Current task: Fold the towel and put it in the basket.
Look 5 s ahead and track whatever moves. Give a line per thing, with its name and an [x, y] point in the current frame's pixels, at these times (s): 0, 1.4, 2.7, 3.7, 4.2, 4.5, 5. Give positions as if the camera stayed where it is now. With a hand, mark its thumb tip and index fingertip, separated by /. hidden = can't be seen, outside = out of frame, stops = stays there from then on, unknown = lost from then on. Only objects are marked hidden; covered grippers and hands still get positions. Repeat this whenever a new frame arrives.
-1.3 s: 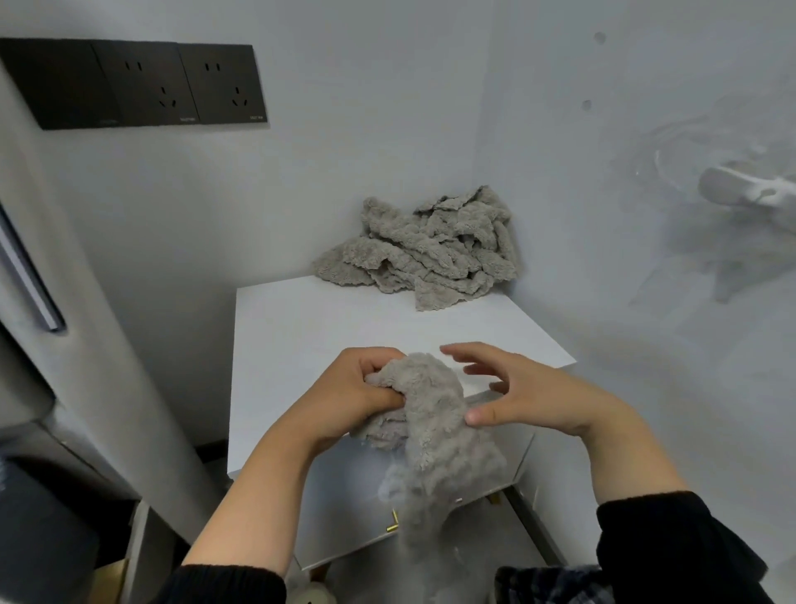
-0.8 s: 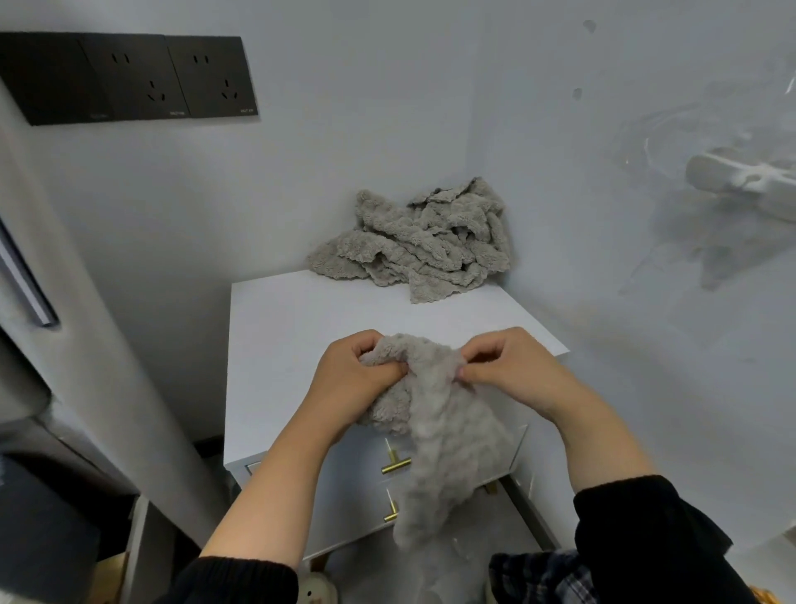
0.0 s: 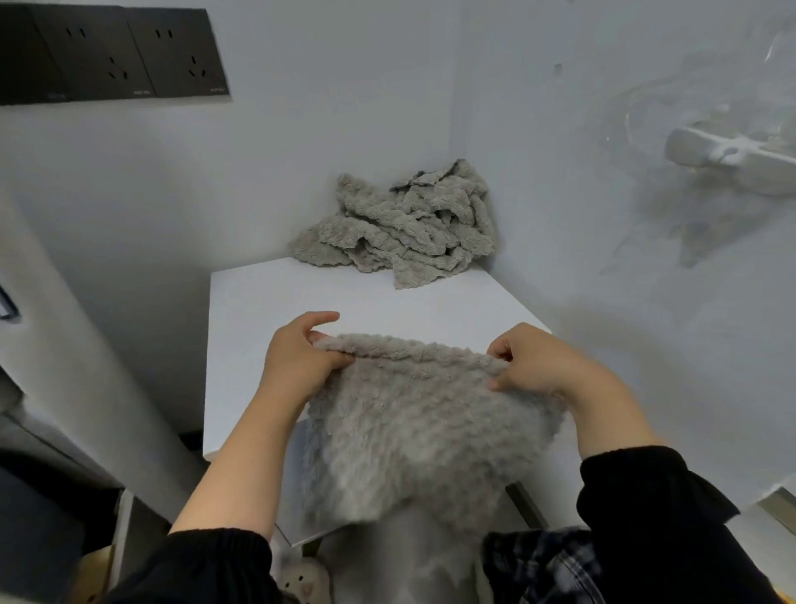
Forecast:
grey textured towel: [417, 426] [394, 325] [403, 365] [394, 333] [388, 334] [391, 337] [395, 337]
left hand: [351, 356]/[342, 313] [263, 269]/[291, 266] [324, 378]/[332, 391] [323, 364]/[345, 329] [320, 356]/[335, 351] [317, 377]/[333, 379] [319, 378]/[328, 377]
right hand: [489, 385]/[509, 364] [487, 242]/[483, 250] [502, 353]/[512, 366] [410, 353]/[418, 313] [438, 338]/[433, 344] [439, 358]/[431, 362] [501, 333]/[485, 334]

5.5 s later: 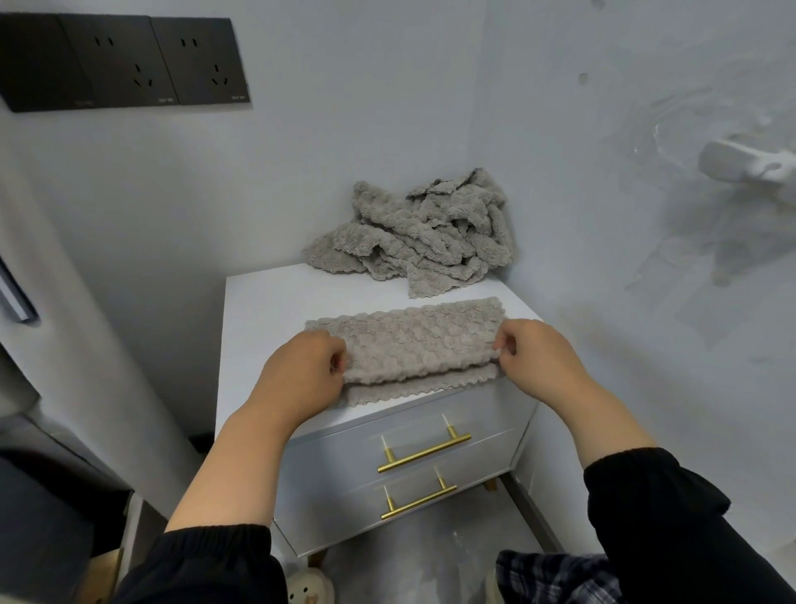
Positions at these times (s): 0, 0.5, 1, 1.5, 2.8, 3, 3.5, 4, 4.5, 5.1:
grey textured towel: [410, 347] [409, 350] [416, 348] [447, 410] [449, 391] [454, 393] [422, 375] [417, 394] stops
left hand: [324, 367]/[338, 373] [321, 388]/[337, 397] [419, 391]/[405, 342] [442, 369]/[427, 397] [426, 333]/[411, 313] [413, 353]/[401, 356] [371, 300]/[385, 288] [363, 347]/[377, 342] [361, 360]/[368, 348] [355, 358]/[369, 355]
right hand: [511, 349]/[498, 350] [513, 364]/[497, 365] [525, 340]/[535, 385] [511, 307]/[522, 308] [475, 328]/[469, 324] [470, 310]/[475, 330] [461, 287]/[469, 295] [452, 334]/[448, 334] [442, 342]/[443, 341] [453, 348]/[447, 348]

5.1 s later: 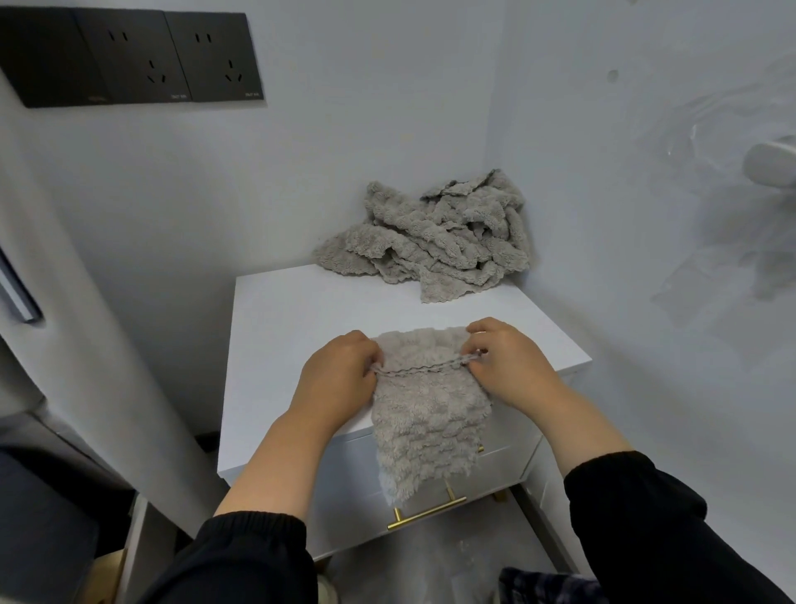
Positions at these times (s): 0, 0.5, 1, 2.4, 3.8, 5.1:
grey textured towel: [428, 403] [427, 405] [430, 389] [431, 382] [425, 368] [521, 357]
left hand: [365, 364]/[380, 362] [384, 362]/[379, 353] [375, 339]/[381, 329] [398, 368]/[384, 335] [406, 374]/[388, 358] [523, 378]/[493, 331]
right hand: [467, 357]/[461, 356] [457, 357]/[453, 334] [466, 329]/[459, 321] [461, 357]/[457, 320] [449, 364]/[458, 350] [555, 330]/[549, 330]

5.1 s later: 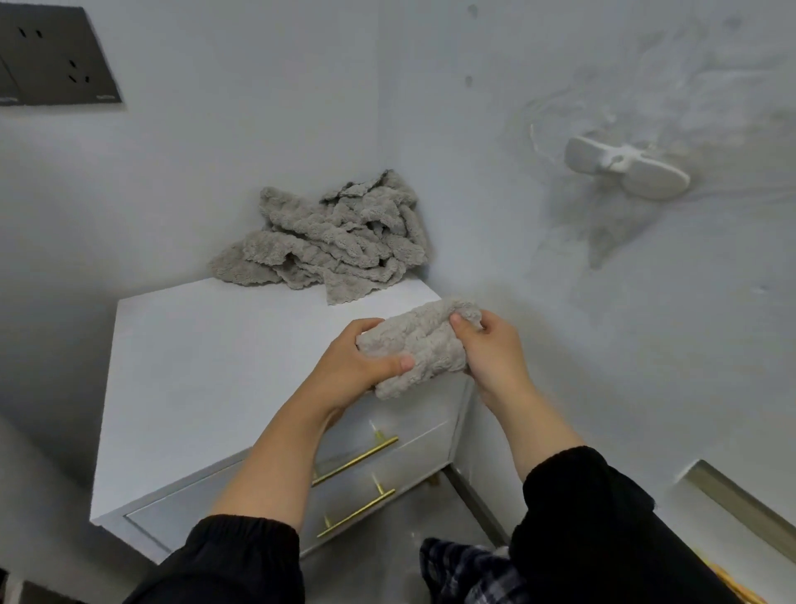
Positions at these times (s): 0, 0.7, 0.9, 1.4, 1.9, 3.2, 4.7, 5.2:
grey textured towel: [420, 345] [771, 513] outside outside outside outside hidden hidden
left hand: [420, 365]/[392, 324] [744, 548]/[718, 520] [772, 578]/[754, 553] [776, 603]/[745, 596] outside outside [355, 338]/[310, 275] [289, 368]/[264, 335]
right hand: [450, 316]/[444, 316] outside outside outside outside outside [437, 337]/[451, 284] [341, 332]/[363, 302]

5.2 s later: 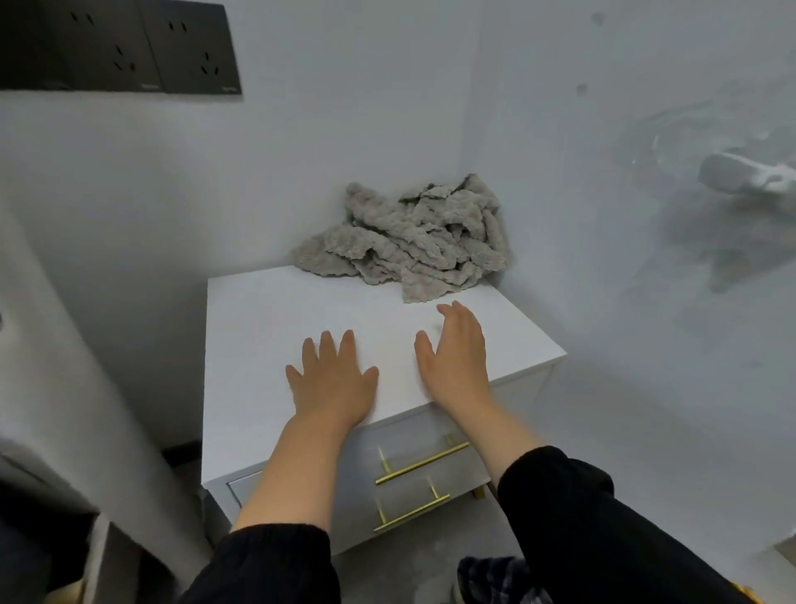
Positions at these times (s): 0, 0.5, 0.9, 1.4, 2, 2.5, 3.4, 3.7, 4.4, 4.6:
grey textured towel: hidden [377, 246] [379, 227] [380, 243] [407, 388] [394, 397] [428, 396] [440, 397] [430, 381] [422, 377]
left hand: [369, 360]/[343, 325] [371, 353]/[347, 324] [371, 353]/[343, 319] [370, 289]/[299, 254] [381, 336]/[383, 341] [356, 335]/[374, 308] [366, 369]/[335, 305] [351, 342]/[368, 321] [307, 310]/[316, 309] [300, 288]/[328, 289]
right hand: [421, 330]/[441, 302] [377, 260]/[388, 230] [414, 197]/[400, 199] [417, 159]/[400, 159] [468, 308]/[462, 309] [443, 353]/[455, 369] [475, 351]/[457, 325] [499, 312]/[484, 307] [549, 301]/[533, 308] [519, 289]/[514, 299]

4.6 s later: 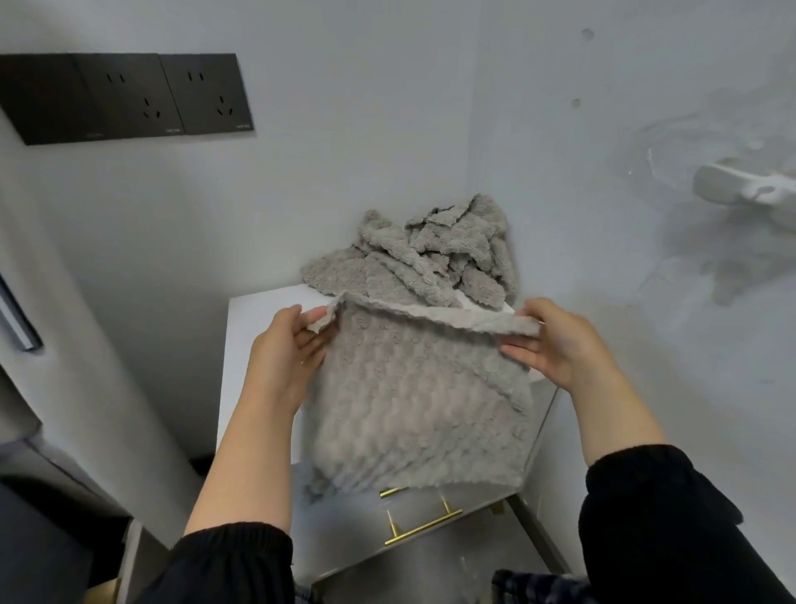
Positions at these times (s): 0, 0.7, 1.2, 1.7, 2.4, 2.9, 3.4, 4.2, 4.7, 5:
grey textured towel: [420, 394] [415, 373] [414, 373] [417, 374] [438, 411] [471, 418] [451, 435] [411, 427] [411, 420] [411, 427]
left hand: [303, 309]/[330, 310] [314, 353]/[318, 350] [308, 399]/[323, 390] [334, 379]/[333, 354] [444, 392]/[435, 403] [444, 395]/[439, 372] [415, 348]/[423, 372] [359, 353]/[369, 345] [364, 350]/[370, 347] [360, 367]/[367, 366]
right hand: [518, 305]/[514, 315] [513, 337]/[508, 329] [518, 378]/[508, 371] [511, 388]/[525, 397] [525, 337]/[527, 343] [482, 356]/[478, 345] [476, 343]/[485, 357] [445, 342]/[444, 345] [443, 339]/[436, 337] [444, 358]/[438, 354]

